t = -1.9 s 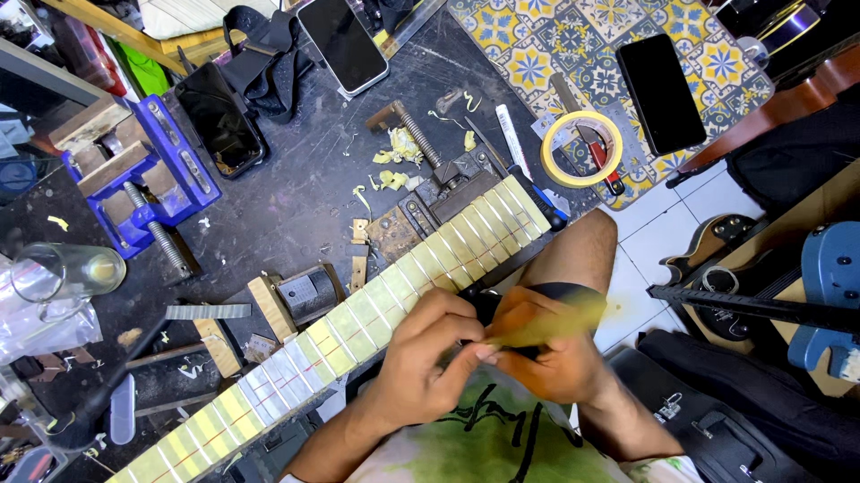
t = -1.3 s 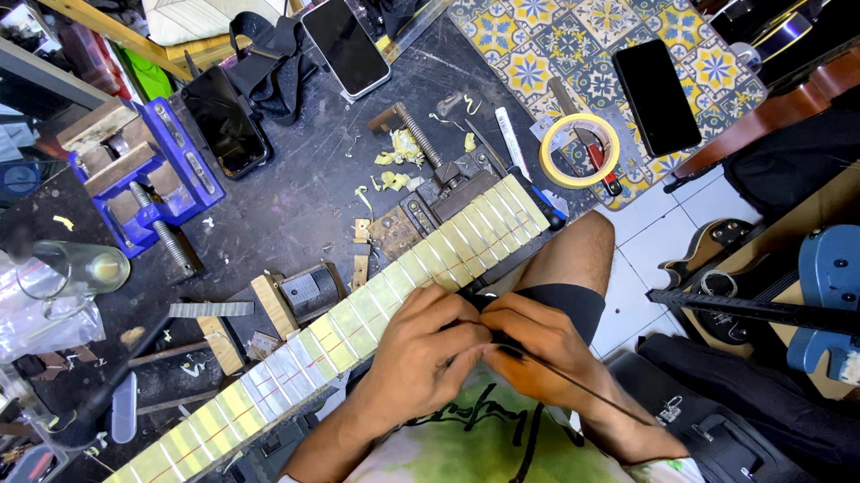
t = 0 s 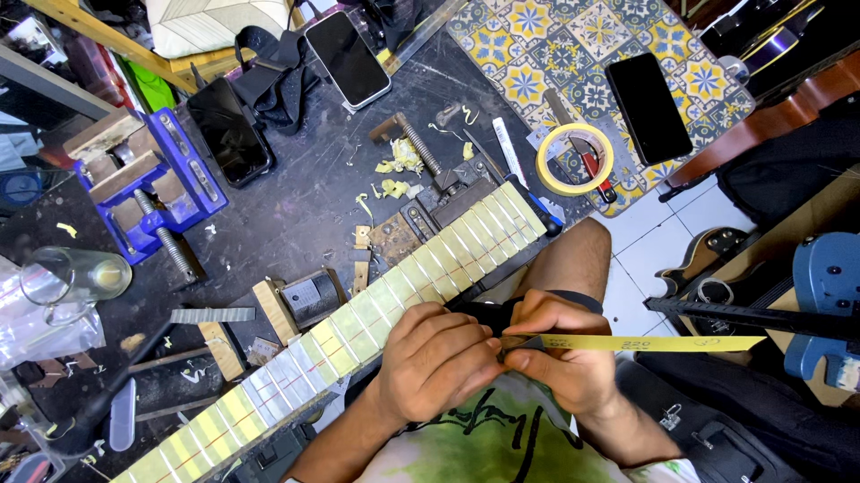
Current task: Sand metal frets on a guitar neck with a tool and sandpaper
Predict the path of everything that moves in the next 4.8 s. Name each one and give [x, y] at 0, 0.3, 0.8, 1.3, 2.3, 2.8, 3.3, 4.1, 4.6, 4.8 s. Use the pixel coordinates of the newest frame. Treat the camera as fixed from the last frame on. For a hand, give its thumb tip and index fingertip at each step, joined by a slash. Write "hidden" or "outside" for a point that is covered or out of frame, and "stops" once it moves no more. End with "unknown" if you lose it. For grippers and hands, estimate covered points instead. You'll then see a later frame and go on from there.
yellow-backed sandpaper strip: [638, 343] [634, 344] [645, 354] [662, 362] [633, 339] [619, 332] [606, 313] [477, 233] [573, 315] [459, 220]
small wooden fret sanding tool: [520, 343] [519, 343] [522, 343] [538, 325] [543, 267] [535, 262] [533, 259] [527, 249] stops
left hand: [502, 364]/[494, 341] [500, 362]/[493, 342] [503, 358]/[495, 340] [500, 402]/[503, 358] [479, 368]/[486, 354] [459, 299]/[434, 269] [459, 296]/[439, 270] [453, 308]/[432, 276] [468, 304]/[439, 261] [467, 303]/[439, 263]
right hand: [508, 353]/[509, 335] [508, 353]/[509, 336] [512, 351]/[510, 334] [526, 331]/[530, 316] [538, 264]/[552, 261] [532, 260]/[541, 258] [527, 255]/[538, 256] [502, 206]/[497, 214] [509, 234]/[522, 237] [485, 204]/[496, 205]

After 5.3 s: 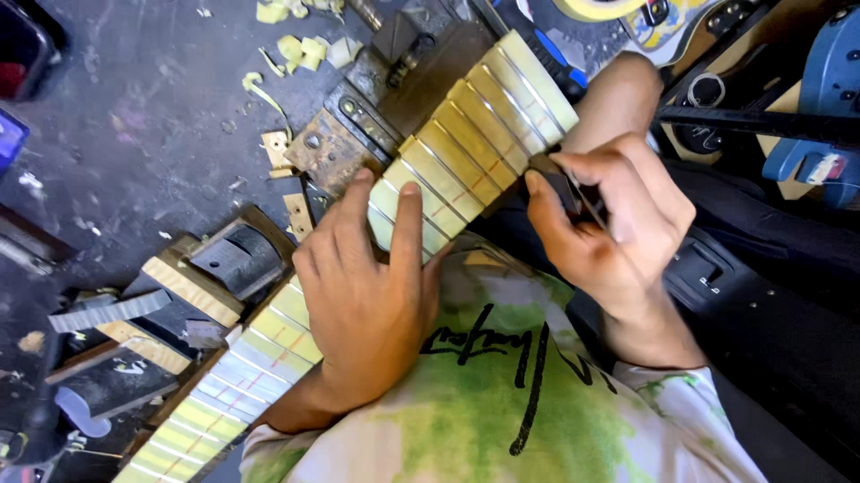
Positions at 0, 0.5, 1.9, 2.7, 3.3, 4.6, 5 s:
yellow-backed sandpaper strip: [602, 225] [574, 115] [421, 78] [454, 64] [595, 214] [650, 278] [433, 41]
small wooden fret sanding tool: [551, 174] [496, 110] [494, 115] [501, 119] [519, 131] [557, 186] [475, 92]
right hand: [538, 159]/[558, 159] [471, 92]/[508, 111] [472, 85]/[491, 87] [480, 83]/[487, 83] [498, 110]/[508, 120] [535, 166]/[546, 168] [455, 85]/[473, 78]

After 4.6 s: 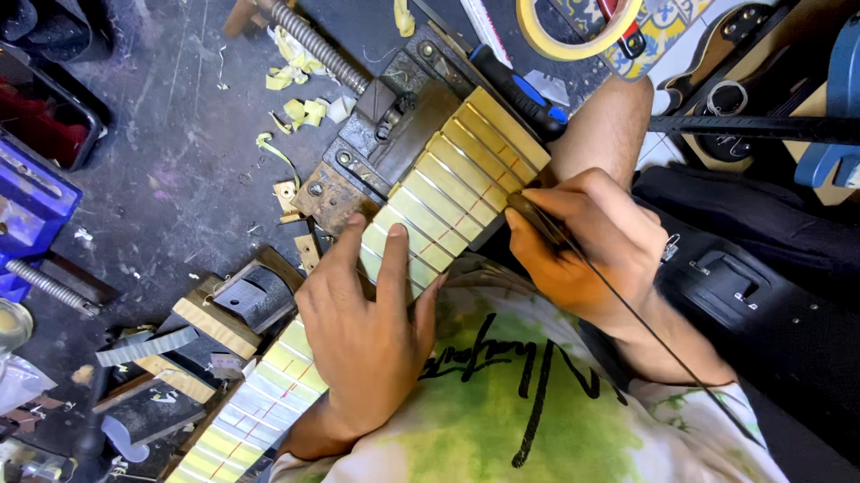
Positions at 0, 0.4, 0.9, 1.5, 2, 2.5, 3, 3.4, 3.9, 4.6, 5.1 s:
yellow-backed sandpaper strip: [625, 302] [400, 95] [638, 301] [530, 204] [750, 327] [759, 315] [757, 307] [689, 276] [682, 297] [699, 323] [696, 374]
small wooden fret sanding tool: [531, 215] [443, 135] [529, 210] [492, 182] [594, 284] [605, 335] [570, 311] [545, 311] [542, 327] [537, 340] [541, 354]
left hand: [437, 272]/[396, 231] [438, 273]/[396, 231] [438, 269]/[398, 230] [443, 273]/[397, 232] [517, 332]/[489, 296] [598, 346]/[592, 321] [565, 322]/[561, 308] [534, 326]/[532, 302] [543, 348]/[529, 322] [541, 354]/[529, 330] [540, 369]/[530, 339]
right hand: [509, 197]/[518, 199] [425, 131]/[439, 124] [503, 189]/[512, 191] [475, 167]/[494, 175] [572, 280]/[588, 270] [595, 347]/[599, 325] [662, 327]/[574, 292] [564, 309]/[551, 293] [565, 322]/[553, 306] [556, 345]/[548, 327] [541, 351]/[553, 333]

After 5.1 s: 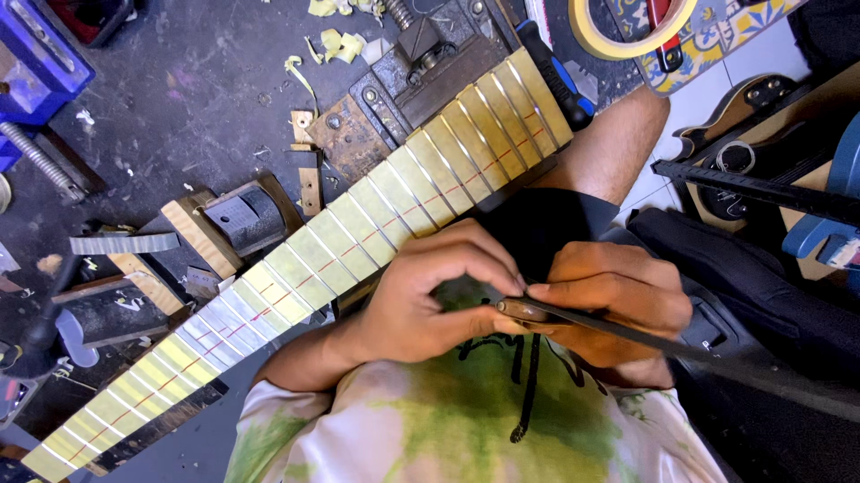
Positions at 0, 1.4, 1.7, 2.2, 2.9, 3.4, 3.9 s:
yellow-backed sandpaper strip: [672, 349] [570, 351] [611, 307] [629, 295] [479, 110] [580, 239] [607, 286]
small wooden fret sanding tool: [523, 310] [518, 235] [520, 193] [521, 187] [459, 91] [505, 159] [509, 176]
left hand: [520, 320]/[517, 289] [477, 280]/[466, 249] [446, 220]/[420, 168] [451, 214]/[424, 161] [450, 208]/[432, 164] stops
right hand: [522, 311]/[538, 296] [502, 238]/[508, 221] [511, 188]/[522, 180] [508, 182]/[522, 181] [442, 84]/[462, 94] [487, 138]/[497, 142] [489, 157]/[497, 156]

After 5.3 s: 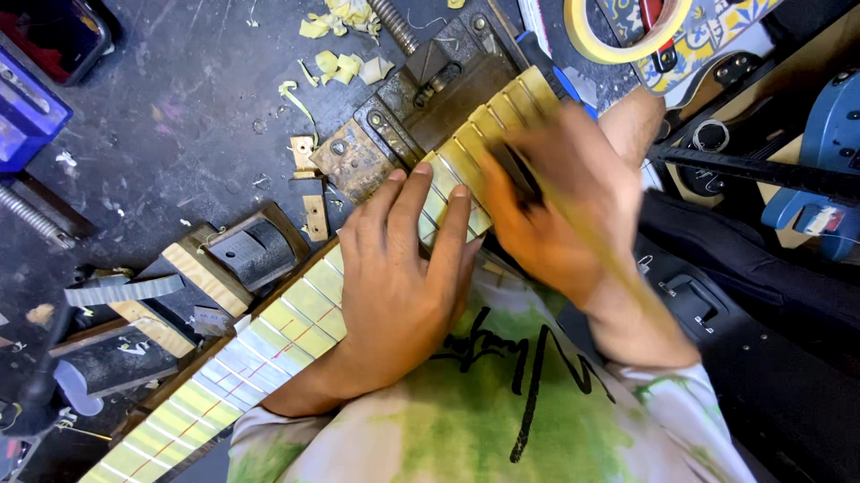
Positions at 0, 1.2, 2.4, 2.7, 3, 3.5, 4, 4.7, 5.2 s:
yellow-backed sandpaper strip: [591, 235] [615, 247] [631, 307] [611, 269] [561, 213] [580, 252] [630, 306] [621, 311] [719, 362]
small wooden fret sanding tool: [513, 172] [520, 177] [537, 202] [531, 189] [501, 154] [516, 174] [542, 212] [570, 254] [588, 307]
left hand: [474, 230]/[461, 195] [447, 222]/[459, 190] [483, 229]/[461, 195] [480, 228]/[461, 190] [481, 232]/[460, 196] [482, 231]/[462, 192] [482, 228]/[463, 193] [481, 231]/[475, 201] [541, 337]/[528, 304]
right hand: [489, 151]/[507, 157] [492, 148]/[511, 153] [516, 182]/[523, 179] [507, 158]/[516, 162] [491, 133]/[499, 142] [491, 153]/[503, 149] [522, 193]/[528, 191] [547, 229]/[554, 230] [568, 296]/[574, 292]

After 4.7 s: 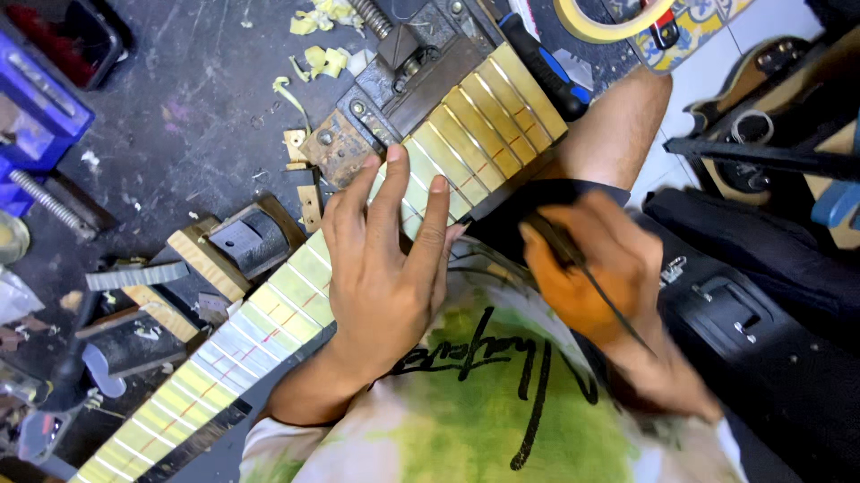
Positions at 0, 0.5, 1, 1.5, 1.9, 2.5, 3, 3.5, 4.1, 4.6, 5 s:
yellow-backed sandpaper strip: [605, 298] [721, 357] [662, 393] [649, 345] [661, 350] [675, 346] [671, 361] [479, 277] [579, 245] stops
small wooden fret sanding tool: [551, 239] [578, 297] [524, 345] [517, 350] [519, 343] [521, 328] [521, 342] [450, 288] [453, 280] stops
left hand: [455, 215]/[440, 181] [511, 321]/[497, 287] [498, 376]/[501, 338] [502, 369]/[500, 344] [505, 367]/[500, 342] [523, 349]/[525, 321] [516, 364]/[521, 332] [450, 294]/[453, 276] [443, 288]/[450, 267] stops
right hand: [528, 213]/[533, 213] [557, 285]/[562, 281] [509, 338]/[511, 321] [514, 356]/[505, 324] [528, 350]/[518, 314] [531, 335]/[525, 305] [526, 350]/[521, 307] [466, 177]/[462, 178] [456, 178]/[472, 189] [464, 183]/[462, 190] [452, 193]/[452, 184]

